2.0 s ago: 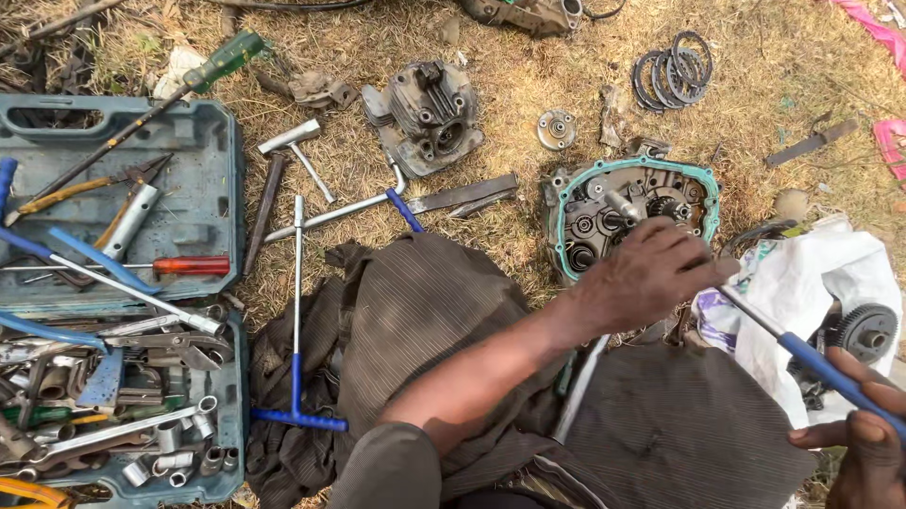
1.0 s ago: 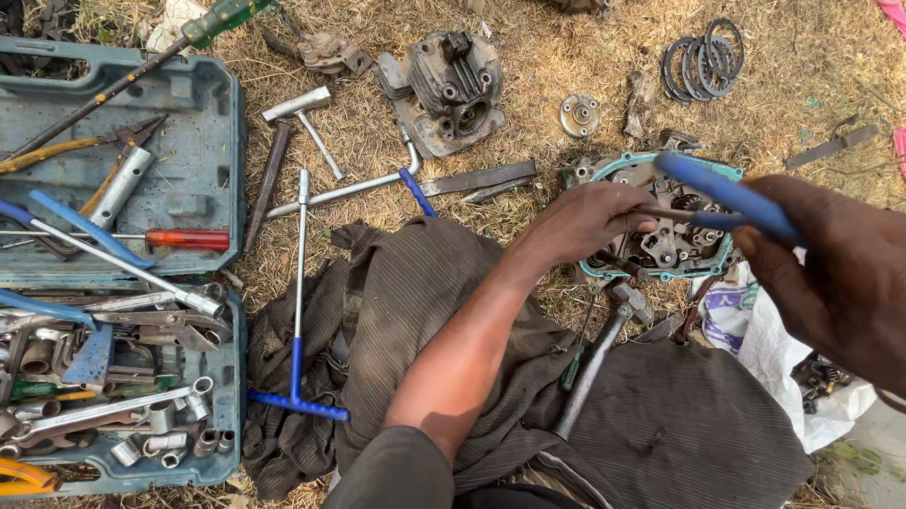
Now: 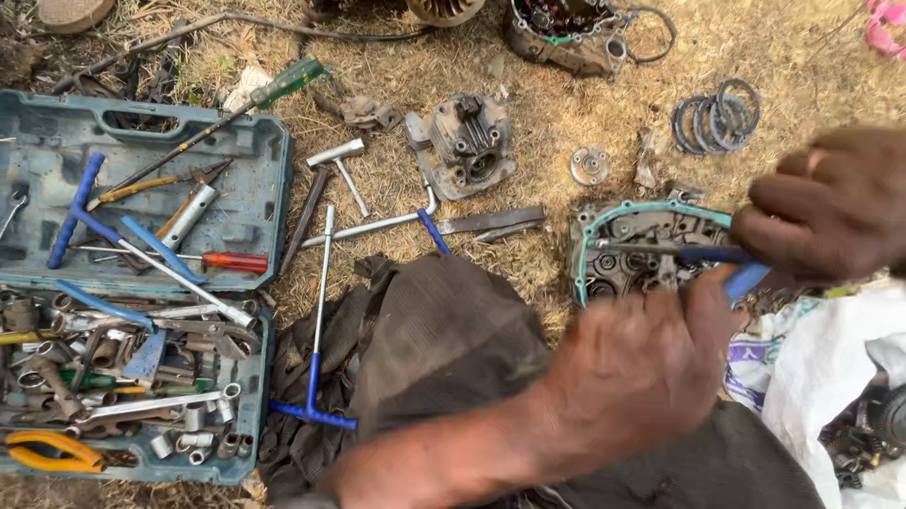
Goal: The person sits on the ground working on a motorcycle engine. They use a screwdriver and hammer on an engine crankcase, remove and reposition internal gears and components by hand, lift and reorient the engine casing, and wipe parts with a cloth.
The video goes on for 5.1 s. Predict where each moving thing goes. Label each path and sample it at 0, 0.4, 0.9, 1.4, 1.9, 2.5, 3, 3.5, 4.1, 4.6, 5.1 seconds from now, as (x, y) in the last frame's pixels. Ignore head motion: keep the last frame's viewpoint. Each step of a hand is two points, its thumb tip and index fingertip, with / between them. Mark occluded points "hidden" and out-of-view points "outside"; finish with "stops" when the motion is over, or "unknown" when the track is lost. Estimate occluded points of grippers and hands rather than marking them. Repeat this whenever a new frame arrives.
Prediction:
blue T-handle socket wrench: (694, 253) (692, 204) (710, 265) (674, 222) (706, 240) (697, 238) (721, 239) (743, 237) (856, 457) (816, 504) (709, 462)
left hand: (815, 257)/(736, 260) (532, 253)/(526, 271) (610, 253)/(648, 252) (637, 249)/(638, 220) (649, 258)/(649, 220) (637, 254)/(646, 244) (637, 262)/(647, 250) (594, 252)/(607, 231) (599, 252)/(602, 224) (610, 249)/(610, 244) outside
right hand: (664, 290)/(692, 231) (709, 200)/(686, 172) (701, 226)/(719, 182) (657, 252)/(701, 201) (654, 234)/(674, 202) (696, 235)/(731, 203) (714, 243)/(746, 216) (719, 224)/(747, 208) outside (823, 495)/(835, 493) (735, 482)/(742, 466)

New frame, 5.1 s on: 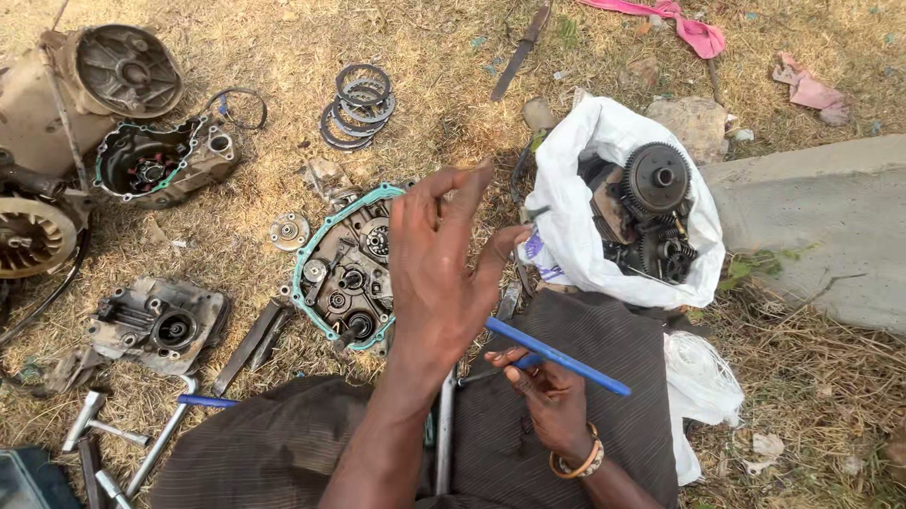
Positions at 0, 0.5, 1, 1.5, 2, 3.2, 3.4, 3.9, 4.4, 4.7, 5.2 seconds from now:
blue T-handle socket wrench: (524, 362) (460, 458) outside outside outside stops
steel hammer: (447, 410) (447, 410) (447, 410) (450, 387) (498, 377) (375, 292) (362, 296) (399, 325) (256, 340) (199, 304) (206, 322)
left hand: (508, 237)/(480, 195) (447, 468)/(436, 422) outside outside (220, 315)/(219, 303) (226, 302)/(220, 296) (220, 304)/(211, 298) (189, 311)/(185, 307) outside outside outside
right hand: (511, 376)/(509, 360) (449, 458)/(441, 420) (362, 503)/(349, 483) (423, 394)/(460, 350) (474, 403)/(483, 377) (371, 333)/(394, 346) (368, 342)/(387, 356) (407, 373)/(414, 398) (226, 381)/(245, 386) (203, 349)/(201, 334) (351, 472)/(345, 457)

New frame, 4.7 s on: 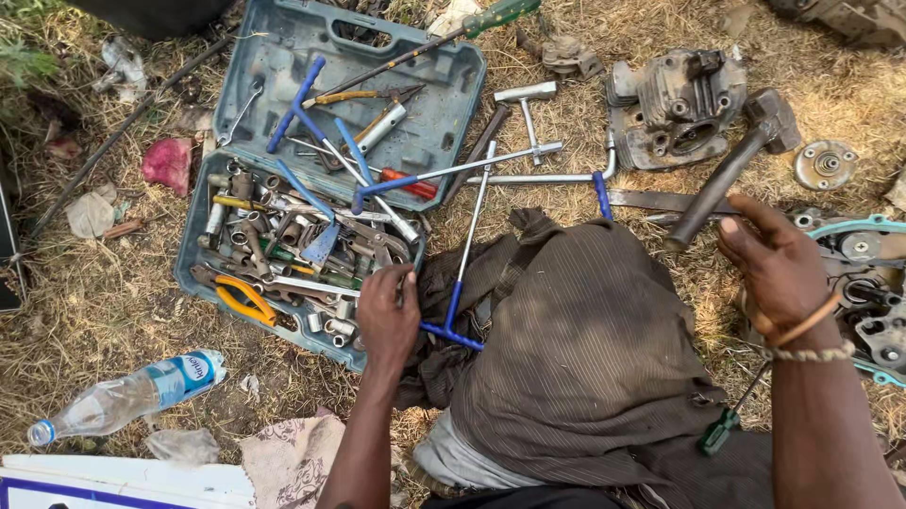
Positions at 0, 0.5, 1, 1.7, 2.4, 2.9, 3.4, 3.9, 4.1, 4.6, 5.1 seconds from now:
steel hammer: (731, 164) (700, 175) stops
red-handled screwdriver: (379, 171) (379, 171) (398, 170) outside outside outside outside outside outside outside outside
left hand: (408, 273)/(409, 263) (425, 185)/(416, 192) (410, 180)/(410, 168) outside outside (887, 283)/(899, 280) (884, 280)/(893, 273) (885, 279)/(895, 277) (880, 278)/(885, 274) outside outside
right hand: (731, 220)/(729, 200) (711, 439)/(700, 413) (706, 458)/(692, 428) outside outside outside outside outside outside outside outside

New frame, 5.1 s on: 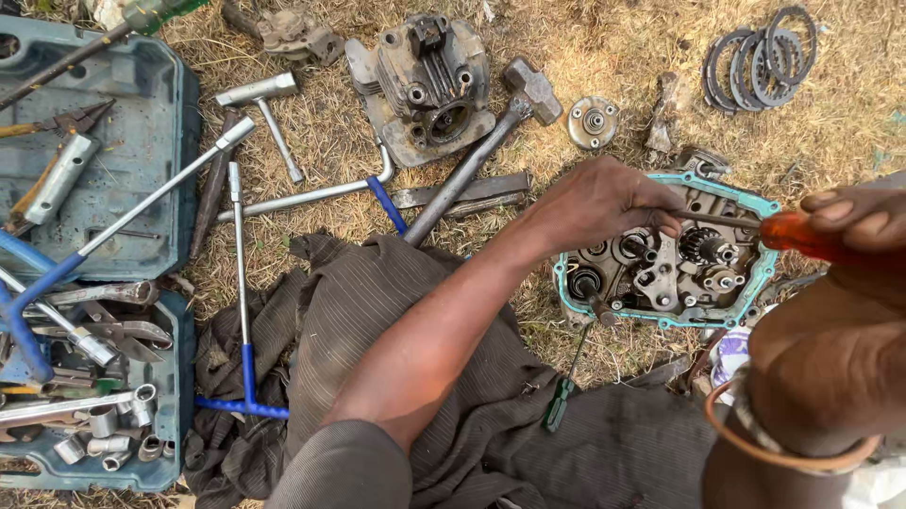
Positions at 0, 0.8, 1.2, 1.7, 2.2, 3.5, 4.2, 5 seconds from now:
steel hammer: (478, 153) (478, 153) (478, 153) (497, 133) (499, 154) (856, 310) (810, 314) (857, 258)
red-handled screwdriver: (757, 226) (755, 234) (741, 211) outside outside outside outside outside
left hand: (672, 225)/(681, 221) (670, 230)/(679, 222) (684, 235)/(687, 221) (448, 21)/outside (453, 19)/outside (473, 9)/outside (473, 19)/(486, 4) (484, 14)/(500, 16)
right hand: outside/(828, 327) outside/(850, 300) (848, 219)/(817, 200) (422, 231)/(456, 206) (449, 202)/(480, 198) (748, 350)/(761, 347) (754, 301)/(777, 302) (789, 346)/(814, 355)

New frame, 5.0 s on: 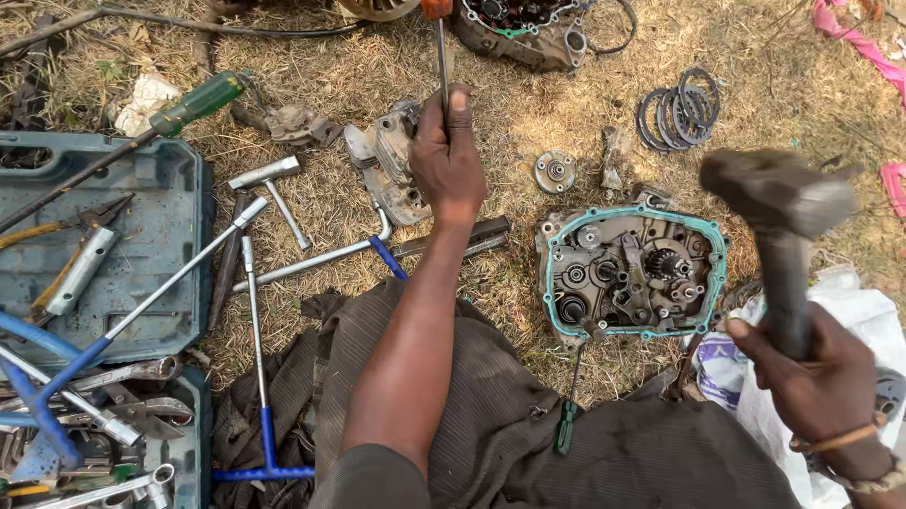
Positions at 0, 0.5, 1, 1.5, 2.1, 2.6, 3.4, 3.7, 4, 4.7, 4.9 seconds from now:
steel hammer: (783, 254) (748, 262) (675, 273) (487, 177) stops
red-handled screwdriver: (440, 42) (410, 45) (354, 34) (441, 48) (715, 269) (712, 270) (687, 262) (693, 269) (677, 277) (717, 259) (717, 256)
left hand: (461, 98)/(471, 97) (438, 98)/(451, 90) (394, 93)/(409, 79) (454, 119)/(476, 109) (651, 266)/(662, 260) (651, 265)/(657, 259) (642, 262)/(654, 255) (640, 263)/(648, 260) (635, 267)/(637, 266) (637, 257)/(644, 252) (639, 255)/(642, 246)
right hand: (747, 332)/(769, 338) (727, 339)/(749, 340) (665, 357)/(682, 362) (507, 225)/(521, 193) (856, 277)/(841, 233) (845, 281)/(817, 256) (825, 304)/(774, 299) (817, 335)/(760, 323) (707, 253)/(717, 293) (730, 310)/(743, 302) (707, 270)/(734, 244)

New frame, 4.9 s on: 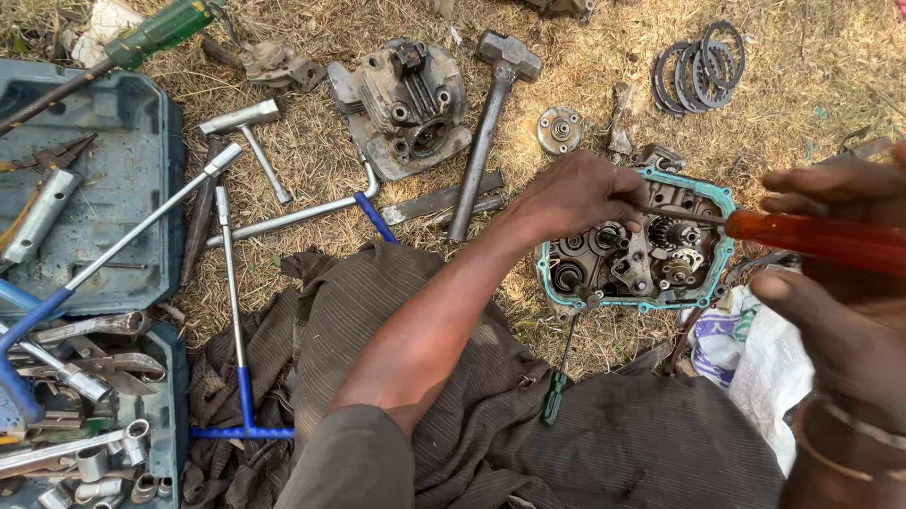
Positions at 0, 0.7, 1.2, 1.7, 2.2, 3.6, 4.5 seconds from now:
red-handled screwdriver: (726, 222) (737, 212) (746, 200) (800, 256) (781, 439) (660, 389) outside
left hand: (641, 221)/(645, 212) (635, 226)/(626, 201) (583, 224)/(597, 199) (590, 203)/(595, 197) (574, 207)/(592, 195) (702, 452)/(727, 373) (7, 229)/outside
right hand: (715, 234)/(748, 206) (666, 218)/(697, 189) (671, 214)/(700, 185) (744, 230)/(745, 226) (740, 418)/(731, 413) (631, 390)/(639, 369) (573, 377)/(582, 361)

